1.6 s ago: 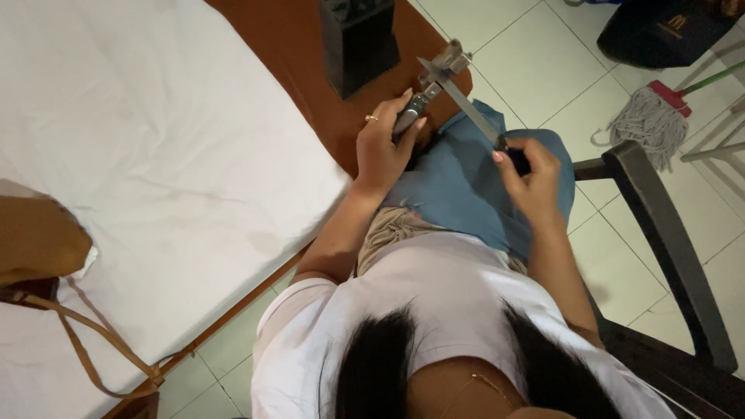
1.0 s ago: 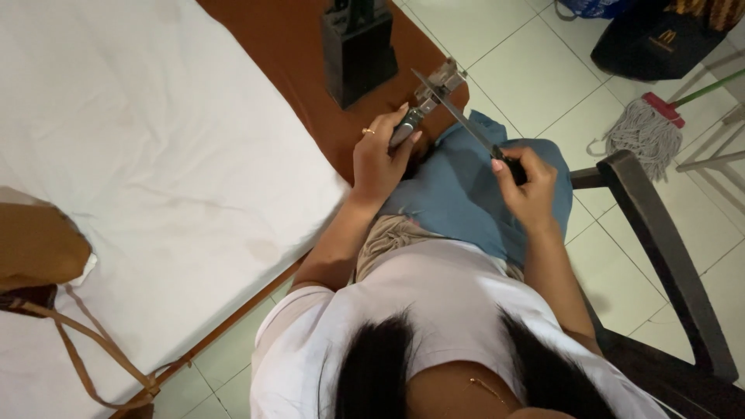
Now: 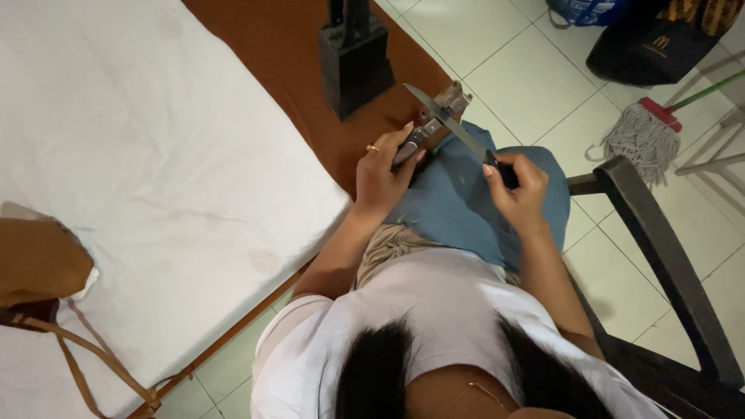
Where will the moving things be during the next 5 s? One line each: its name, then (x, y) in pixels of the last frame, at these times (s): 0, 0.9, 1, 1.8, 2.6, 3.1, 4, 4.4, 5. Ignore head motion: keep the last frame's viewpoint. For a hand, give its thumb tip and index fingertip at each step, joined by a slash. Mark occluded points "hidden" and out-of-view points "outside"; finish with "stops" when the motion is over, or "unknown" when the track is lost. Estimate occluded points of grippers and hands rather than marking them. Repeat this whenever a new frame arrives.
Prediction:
black-handled kitchen knife: (463, 135) (460, 136) (458, 134) (460, 137) (460, 135) (453, 126) (454, 128) (455, 136) (450, 125)
handheld metal knife sharpener: (431, 125) (428, 126) (435, 131) (421, 120) (418, 118) (445, 142) (444, 136) (426, 123) (446, 141)
left hand: (422, 150)/(412, 127) (420, 152)/(409, 126) (424, 156)/(415, 132) (415, 148)/(404, 125) (411, 145)/(400, 122) (434, 168)/(431, 142) (430, 163)/(424, 137) (416, 151)/(408, 125) (432, 166)/(431, 140)
right hand: (488, 163)/(494, 160) (483, 162)/(490, 159) (480, 162)/(488, 159) (483, 165)/(491, 162) (481, 162)/(487, 162) (476, 156)/(480, 156) (477, 156)/(480, 158) (478, 165)/(483, 163) (472, 156)/(476, 155)

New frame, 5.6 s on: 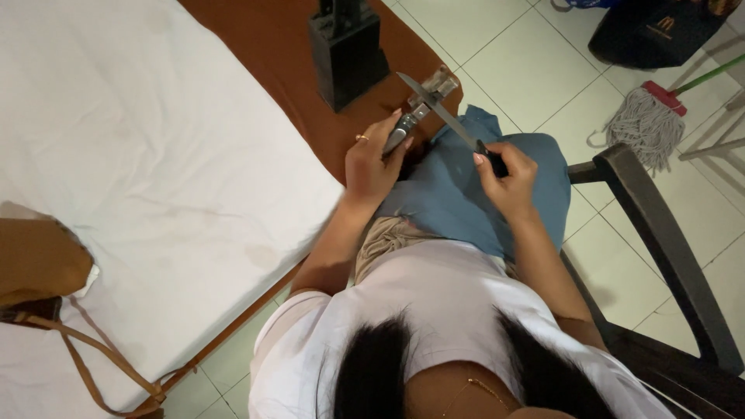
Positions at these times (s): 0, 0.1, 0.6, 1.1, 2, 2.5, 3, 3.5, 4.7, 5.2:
black-handled kitchen knife: (454, 123) (452, 119) (451, 122) (458, 122) (455, 134) (449, 136) (455, 135) (456, 139) (468, 138) (452, 134)
handheld metal knife sharpener: (420, 111) (428, 115) (431, 122) (433, 117) (422, 124) (424, 132) (429, 130) (419, 122) (435, 125) (433, 134)
left hand: (413, 138)/(401, 113) (417, 142)/(408, 116) (421, 145)/(413, 119) (422, 145)/(414, 118) (415, 150)/(406, 124) (418, 154)/(410, 127) (422, 155)/(412, 128) (411, 148)/(401, 122) (426, 152)/(419, 124) (425, 156)/(419, 128)
right hand: (477, 150)/(481, 150) (475, 147)/(480, 146) (471, 150)/(476, 148) (479, 153)/(483, 152) (474, 162)/(478, 161) (470, 161)/(475, 160) (475, 163)/(480, 162) (476, 166)/(483, 164) (487, 168)/(494, 166) (473, 162)/(477, 161)

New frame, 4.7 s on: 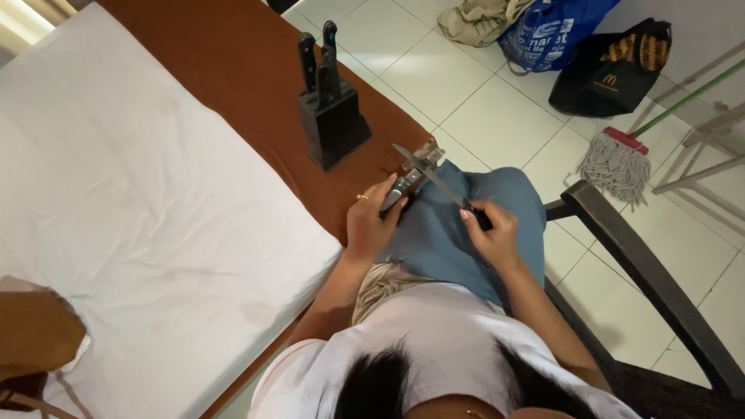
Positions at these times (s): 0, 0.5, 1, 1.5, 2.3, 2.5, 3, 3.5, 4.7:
black-handled kitchen knife: (443, 186) (428, 184) (437, 184) (431, 185) (430, 178) (434, 188) stops
left hand: (405, 201)/(396, 176) (406, 205)/(398, 180) (402, 199)/(392, 176) (403, 202)/(394, 177) (413, 210)/(409, 186) (402, 197)/(392, 175) (407, 203)/(398, 178) (399, 195)/(389, 173) (396, 193)/(384, 174)
right hand: (463, 211)/(470, 209) (450, 207)/(454, 206) (458, 208)/(461, 207) (452, 208)/(455, 207) (450, 202)/(455, 202) (455, 210)/(460, 209) stops

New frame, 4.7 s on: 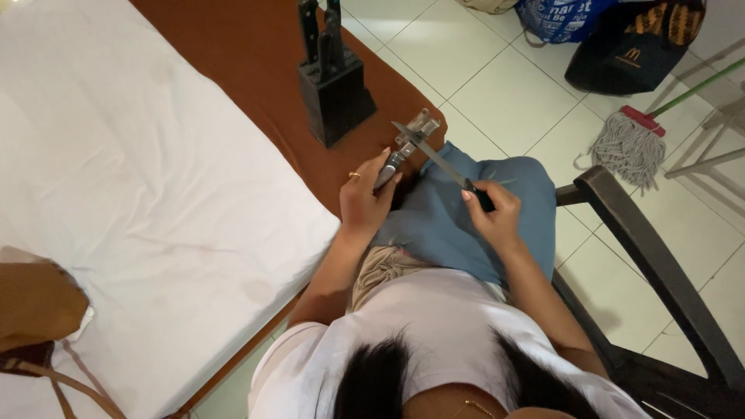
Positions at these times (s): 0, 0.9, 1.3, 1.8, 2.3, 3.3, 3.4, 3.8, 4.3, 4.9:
black-handled kitchen knife: (443, 165) (442, 165) (426, 149) (442, 164) (430, 154) (431, 155) (435, 160) (441, 161) (432, 158) (435, 151)
handheld metal knife sharpener: (406, 149) (404, 149) (423, 165) (401, 146) (429, 168) (422, 165) (411, 155) (408, 150) (420, 160) (423, 158)
left hand: (402, 174)/(390, 153) (398, 173)/(388, 151) (412, 187)/(408, 163) (397, 170)/(386, 150) (419, 191)/(415, 167) (413, 187)/(409, 163) (405, 177)/(397, 154) (402, 174)/(391, 153) (410, 185)/(405, 158) (412, 182)/(407, 158)
right hand: (464, 190)/(469, 188) (466, 190)/(470, 189) (448, 176)/(451, 175) (463, 189)/(468, 187) (452, 180)/(455, 178) (454, 180)/(456, 180) (457, 185)/(460, 184) (462, 187)/(466, 187) (456, 184)/(458, 183) (455, 180)/(458, 180)

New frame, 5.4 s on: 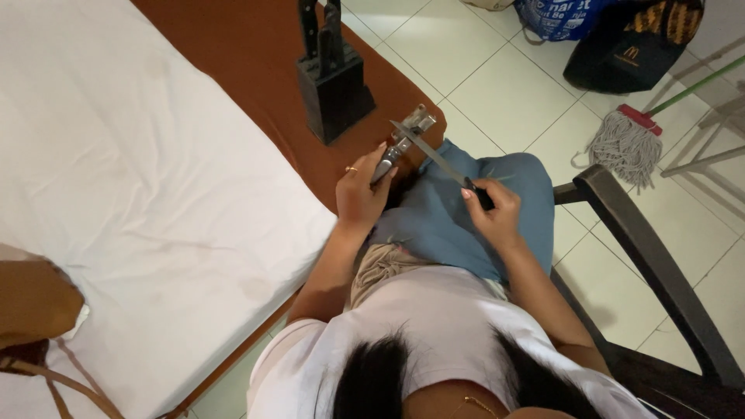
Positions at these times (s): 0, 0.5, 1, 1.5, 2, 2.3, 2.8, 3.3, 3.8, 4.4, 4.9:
black-handled kitchen knife: (442, 163) (431, 148) (445, 162) (433, 148) (444, 160) (437, 146) (445, 161) (436, 145) (450, 152) (444, 140) (445, 157)
handheld metal knife sharpener: (403, 143) (428, 166) (404, 144) (431, 163) (408, 144) (431, 162) (406, 143) (429, 161) (411, 147) (434, 162) (408, 143)
left hand: (396, 168)/(387, 148) (416, 189)/(413, 165) (398, 168)/(388, 147) (419, 188)/(416, 164) (401, 169)/(392, 148) (418, 186)/(414, 162) (400, 168)/(391, 147) (417, 183)/(413, 161) (404, 172)/(394, 150) (422, 185)/(417, 162) (400, 169)/(391, 146)
right hand: (464, 187)/(468, 187) (452, 177)/(455, 178) (465, 189)/(471, 186) (455, 175)/(456, 177) (465, 187)/(468, 187) (455, 175)/(457, 176) (465, 187)/(468, 186) (457, 173)/(457, 176) (477, 184)/(469, 186) (469, 172)/(461, 174) (466, 186)/(474, 182)

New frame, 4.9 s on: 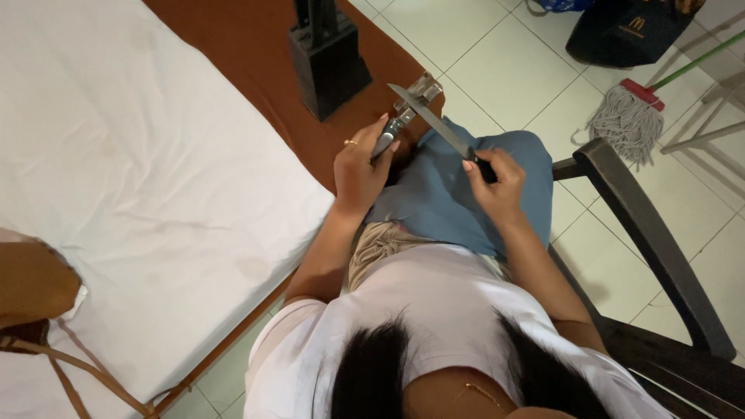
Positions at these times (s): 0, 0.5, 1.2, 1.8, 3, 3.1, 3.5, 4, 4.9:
black-handled kitchen knife: (443, 130) (433, 119) (440, 137) (433, 118) (437, 118) (437, 120) (439, 137) (428, 118) (428, 124)
handheld metal knife sharpener: (405, 115) (430, 137) (403, 117) (430, 136) (434, 138) (434, 138) (402, 116) (423, 137) (411, 129)
left hand: (397, 142)/(388, 119) (416, 163)/(414, 137) (396, 144)/(385, 122) (418, 161)/(414, 137) (420, 163)/(417, 139) (421, 163)/(418, 139) (396, 144)/(386, 121) (413, 163)/(406, 139) (406, 154)/(396, 129)
right hand: (465, 160)/(473, 156) (450, 149)/(457, 150) (460, 164)/(467, 163) (452, 149)/(456, 152) (455, 148)/(456, 154) (456, 150)/(456, 155) (460, 163)/(464, 165) (447, 148)/(450, 150) (447, 152)/(449, 155)

